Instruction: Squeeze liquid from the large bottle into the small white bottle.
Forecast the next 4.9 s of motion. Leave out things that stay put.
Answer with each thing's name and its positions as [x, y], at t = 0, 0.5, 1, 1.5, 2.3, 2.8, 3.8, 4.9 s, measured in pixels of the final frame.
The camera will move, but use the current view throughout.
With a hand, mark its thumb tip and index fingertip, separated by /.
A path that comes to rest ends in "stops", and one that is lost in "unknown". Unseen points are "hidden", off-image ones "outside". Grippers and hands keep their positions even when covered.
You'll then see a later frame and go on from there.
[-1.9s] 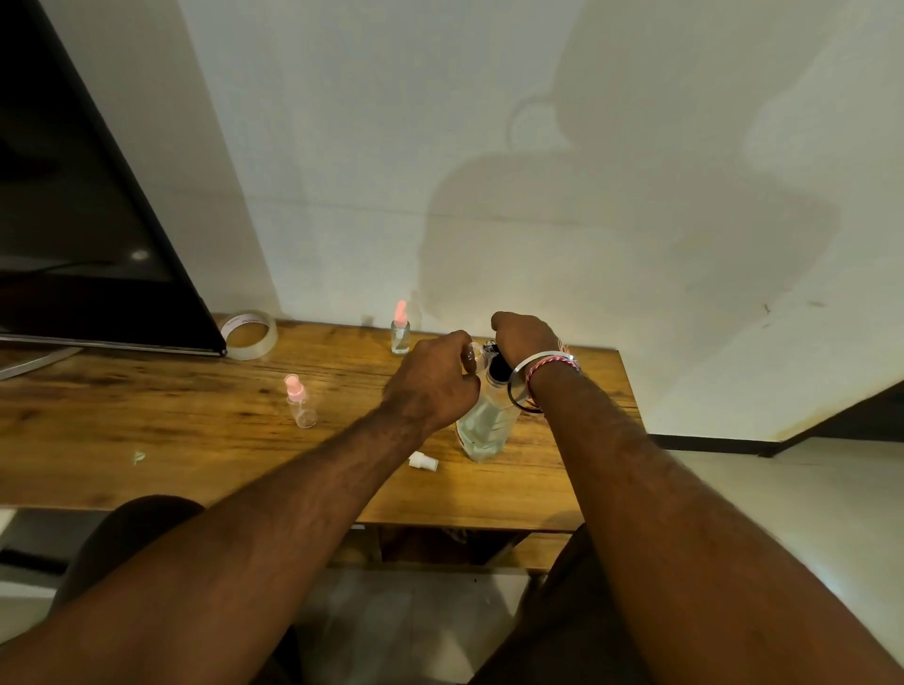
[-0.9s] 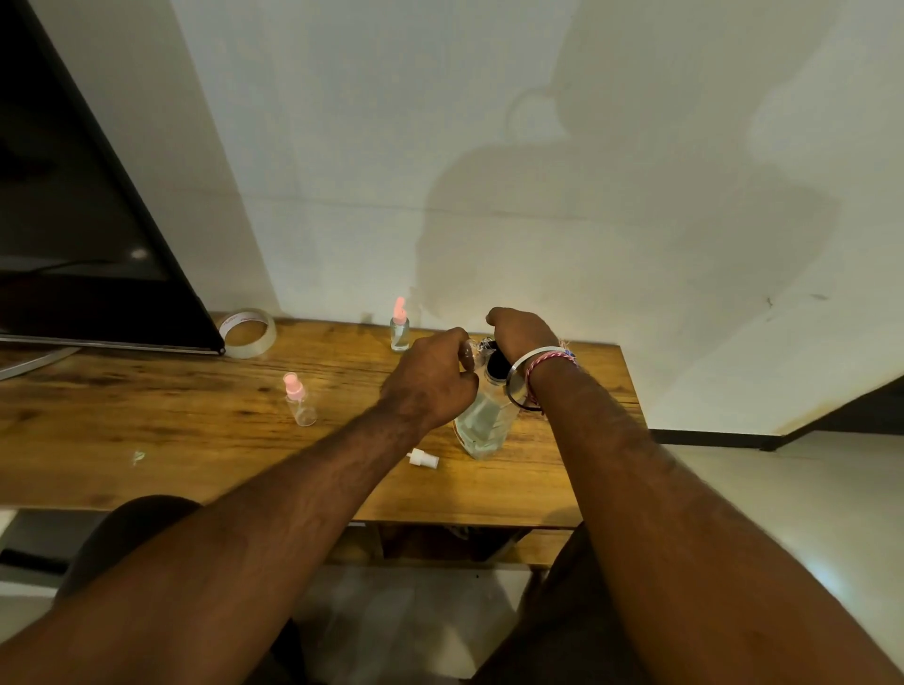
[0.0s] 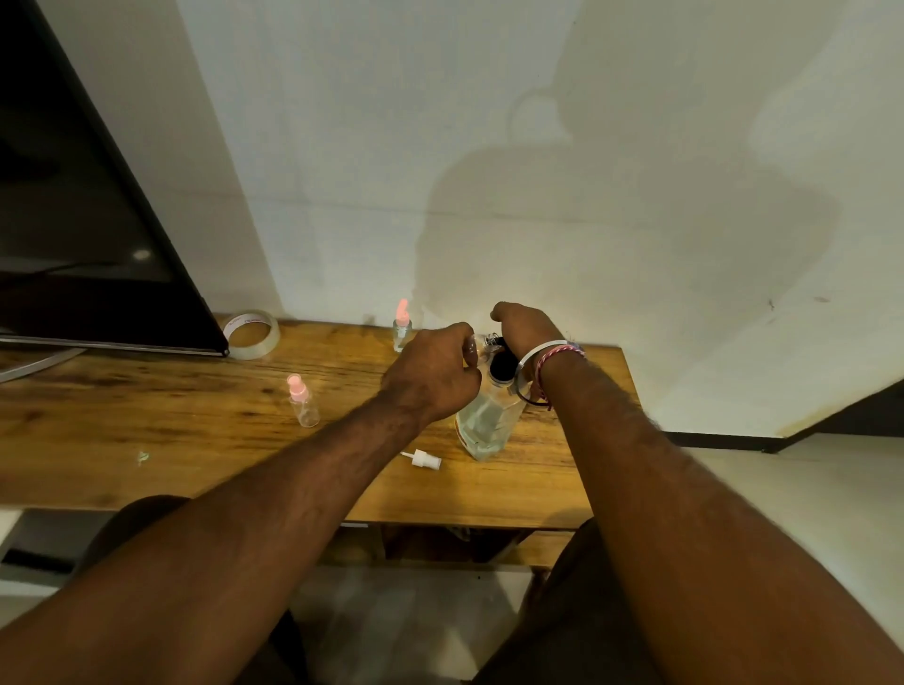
right hand: [505, 319]/[505, 323] [513, 325]/[510, 326] [496, 301]/[488, 326] [499, 322]/[494, 325] [488, 304]/[488, 322] [498, 325]/[495, 327] [486, 296]/[486, 315] [483, 292]/[488, 313]

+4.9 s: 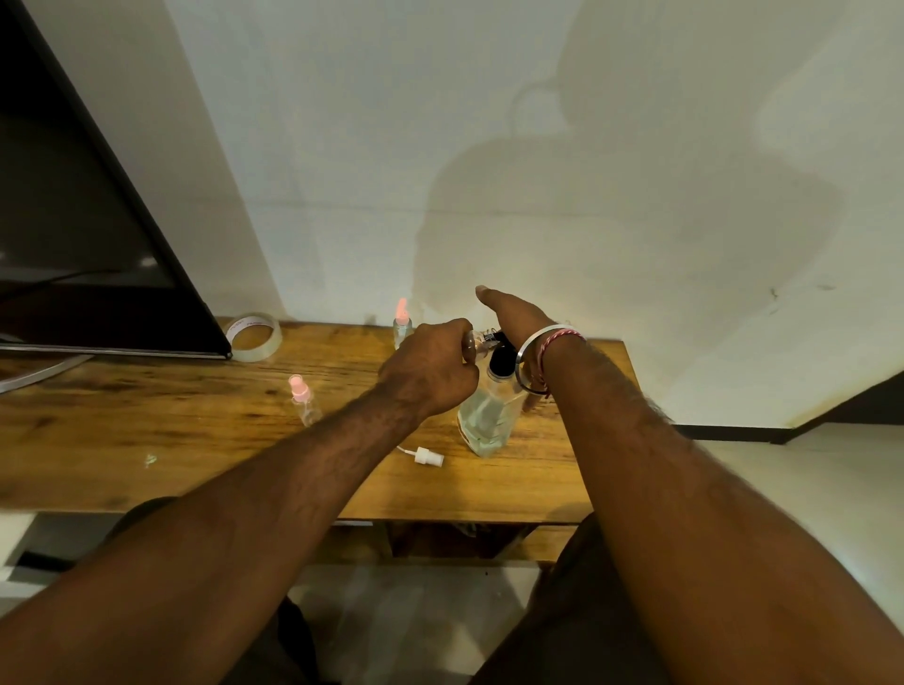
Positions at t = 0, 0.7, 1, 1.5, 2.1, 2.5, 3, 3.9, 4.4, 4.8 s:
right hand: [479, 289]/[485, 310] [496, 313]/[486, 317] [487, 301]/[485, 325] [482, 288]/[487, 313] [497, 309]/[493, 315] [480, 292]/[483, 319] [486, 295]/[487, 317] [488, 294]/[485, 312] [482, 294]/[483, 313] [489, 295]/[490, 319]

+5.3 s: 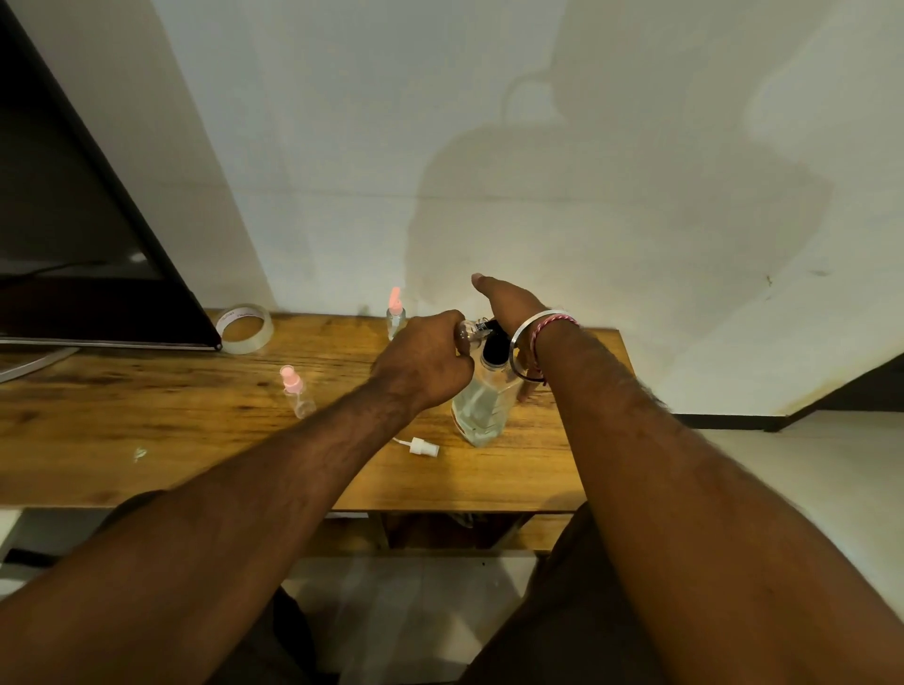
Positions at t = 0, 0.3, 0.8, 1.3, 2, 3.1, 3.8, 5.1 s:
right hand: [474, 277]/[478, 300] [480, 287]/[479, 299] [497, 299]/[494, 309] [467, 279]/[473, 298] [490, 293]/[486, 308] [491, 287]/[484, 316] [486, 278]/[484, 297] [489, 287]/[487, 294]

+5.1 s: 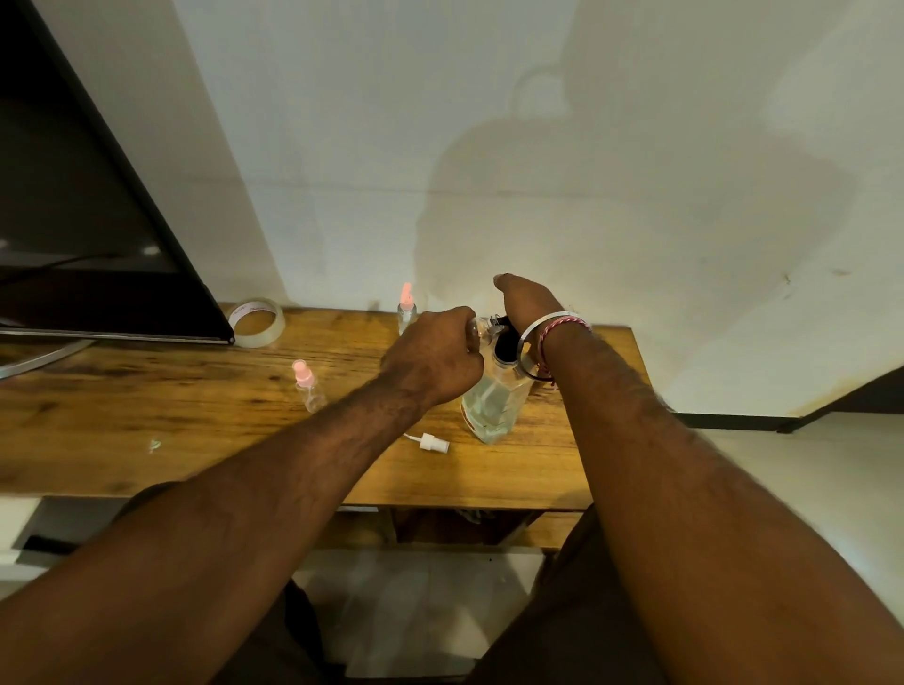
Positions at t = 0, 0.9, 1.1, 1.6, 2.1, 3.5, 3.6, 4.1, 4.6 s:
right hand: [502, 284]/[499, 291] [501, 287]/[503, 306] [503, 294]/[501, 307] [508, 313]/[506, 312] [480, 266]/[485, 295] [485, 260]/[490, 294] [486, 267]/[489, 302] [490, 275]/[496, 312] [496, 266]/[494, 306]

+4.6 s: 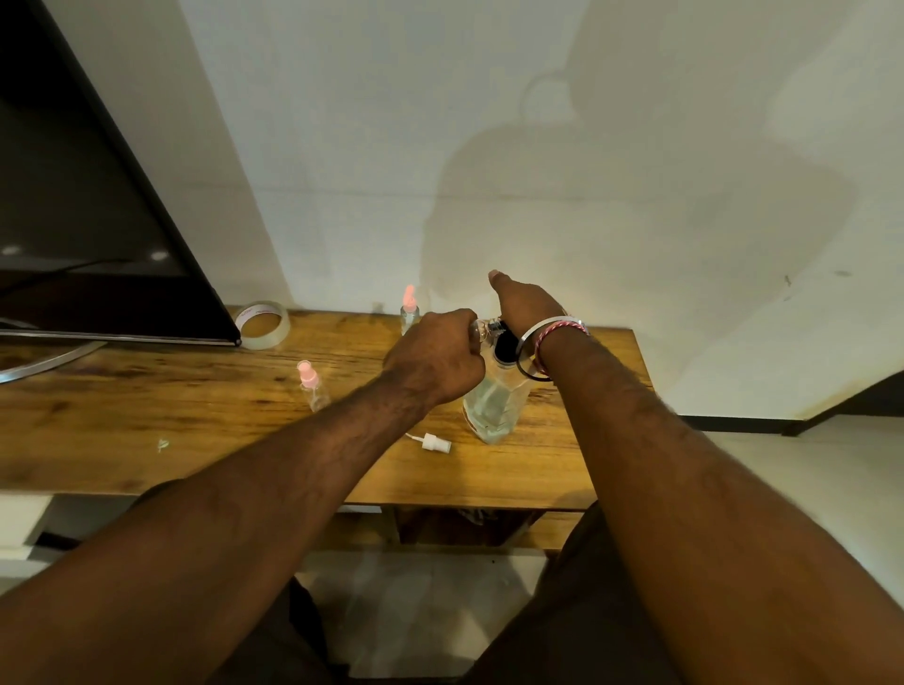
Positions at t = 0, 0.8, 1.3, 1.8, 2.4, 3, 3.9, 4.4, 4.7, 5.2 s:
right hand: [498, 268]/[496, 308] [502, 273]/[497, 316] [502, 275]/[495, 307] [486, 250]/[489, 293] [504, 276]/[498, 310] [495, 252]/[499, 286] [506, 272]/[501, 311] [493, 258]/[498, 288] [500, 262]/[496, 295] [500, 269]/[497, 317]

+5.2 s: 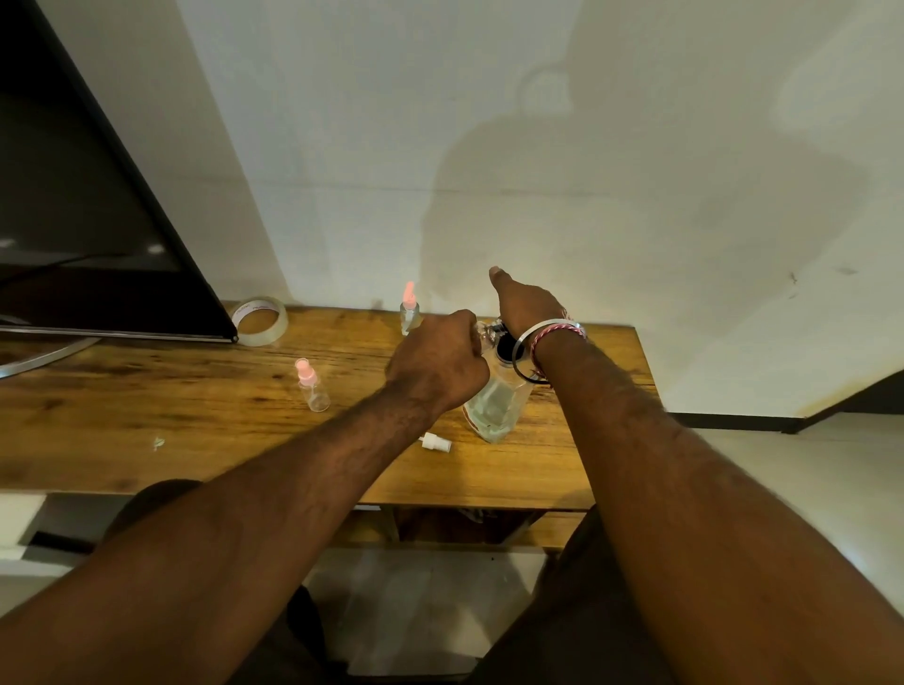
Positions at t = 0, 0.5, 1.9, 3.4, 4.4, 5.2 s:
right hand: [501, 265]/[498, 313] [490, 254]/[491, 298] [492, 259]/[495, 287] [485, 249]/[498, 284] [516, 290]/[511, 297] [482, 255]/[490, 288]

